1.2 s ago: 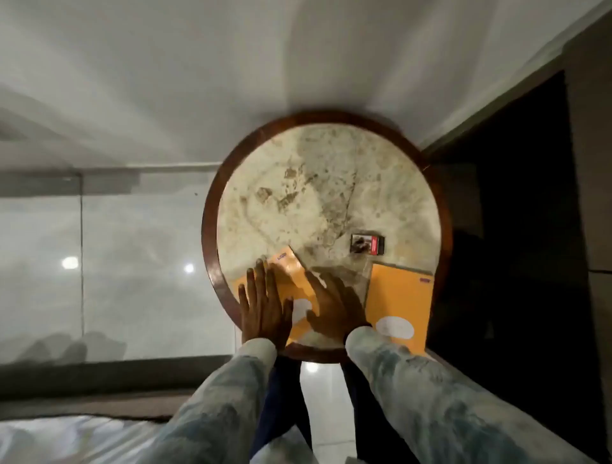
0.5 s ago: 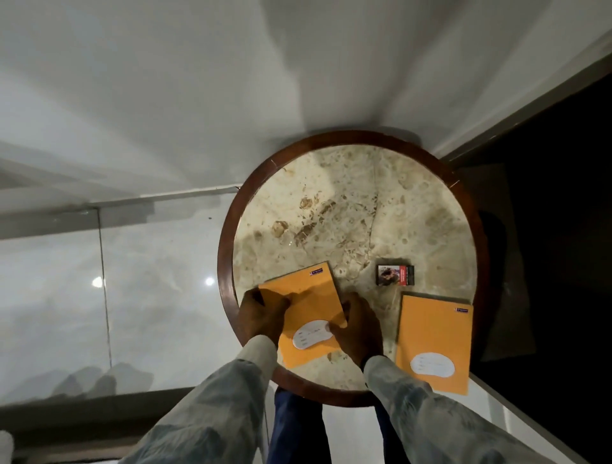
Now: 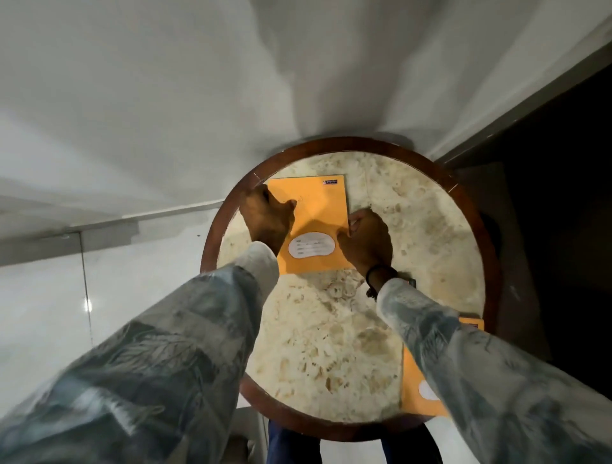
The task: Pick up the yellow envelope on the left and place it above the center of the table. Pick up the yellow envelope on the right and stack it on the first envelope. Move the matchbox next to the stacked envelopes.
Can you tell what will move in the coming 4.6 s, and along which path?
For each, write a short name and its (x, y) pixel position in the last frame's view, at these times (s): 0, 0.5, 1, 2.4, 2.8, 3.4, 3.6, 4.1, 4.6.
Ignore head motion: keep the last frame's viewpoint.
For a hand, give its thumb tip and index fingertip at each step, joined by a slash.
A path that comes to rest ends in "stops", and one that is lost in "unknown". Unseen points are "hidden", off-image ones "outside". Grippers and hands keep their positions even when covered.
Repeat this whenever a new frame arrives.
yellow envelope with white label: (308, 224) (319, 227) (319, 227) (331, 205) hidden hidden hidden hidden hidden
yellow envelope with white label: (435, 368) (449, 366) (463, 331) (330, 221) (322, 222) stops
red and black matchbox: (402, 284) (402, 284) (402, 284) (402, 284) (402, 284) (402, 284) (391, 272) (404, 235) (392, 210)
left hand: (298, 197)/(282, 200) (413, 368)/(397, 353) (436, 328)/(423, 327) (307, 230)/(293, 207) (307, 235)/(287, 222) (349, 233)/(322, 197) stops
right hand: (340, 232)/(350, 223) (455, 370)/(487, 354) (474, 348)/(494, 334) (346, 228)/(368, 215) (341, 215)/(353, 202) (375, 309)/(399, 275) (394, 292)/(403, 263) (399, 250)/(413, 237) (376, 221)/(405, 213)

